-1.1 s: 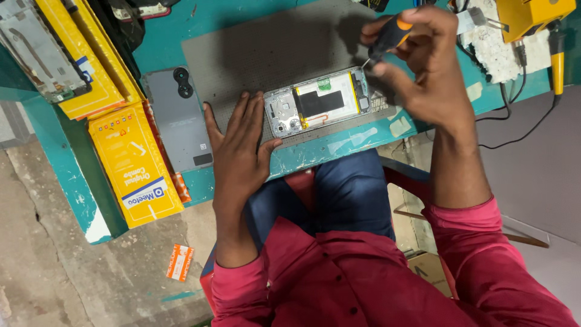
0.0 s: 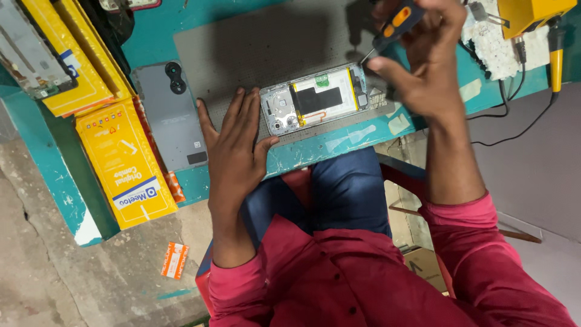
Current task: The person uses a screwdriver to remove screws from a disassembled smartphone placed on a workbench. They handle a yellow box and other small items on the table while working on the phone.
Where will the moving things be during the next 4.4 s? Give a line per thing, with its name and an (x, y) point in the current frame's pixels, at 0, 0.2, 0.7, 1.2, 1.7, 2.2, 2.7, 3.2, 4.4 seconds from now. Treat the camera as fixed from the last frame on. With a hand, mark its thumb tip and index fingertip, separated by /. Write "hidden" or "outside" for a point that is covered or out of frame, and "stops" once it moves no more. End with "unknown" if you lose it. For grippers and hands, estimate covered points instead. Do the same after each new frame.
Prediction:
black and orange screwdriver: (394, 27) (396, 21) (405, 7) outside outside outside outside (392, 12) (392, 12)
opened smartphone with exposed battery: (314, 98) (314, 98) (314, 98) (314, 98) (314, 98) (314, 98) (314, 98) (314, 90) (319, 47)
left hand: (278, 136)/(255, 92) (277, 135)/(255, 92) (276, 133)/(254, 90) (275, 135)/(253, 90) (274, 133)/(253, 90) (275, 133)/(252, 88) (278, 131)/(252, 80) (284, 126)/(255, 78) (243, 105)/(230, 65)
right hand: (367, 59)/(421, 7) (368, 53)/(422, 7) (378, 55)/(423, 6) (369, 50)/outside (378, 52)/(409, 5) (367, 57)/(419, 1) (383, 45)/outside (349, 119)/(342, 30) (347, 38)/(344, 40)

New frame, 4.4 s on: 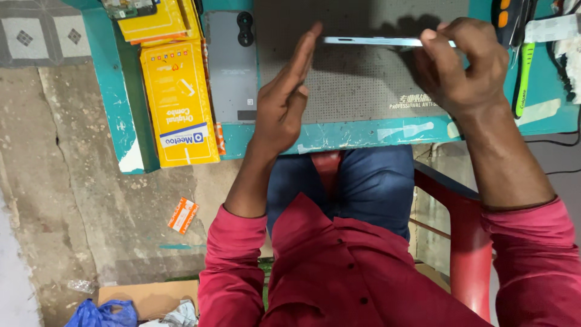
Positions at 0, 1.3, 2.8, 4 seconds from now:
opened smartphone with exposed battery: (390, 42) (396, 37) (411, 24) (413, 61)
left hand: (304, 83)/(307, 39) (298, 81)/(306, 37) (314, 76)/(314, 42) (373, 61)/(369, 45)
right hand: (427, 38)/(429, 38) (449, 25)/(428, 29) (432, 44)/outside (428, 83)/(469, 54)

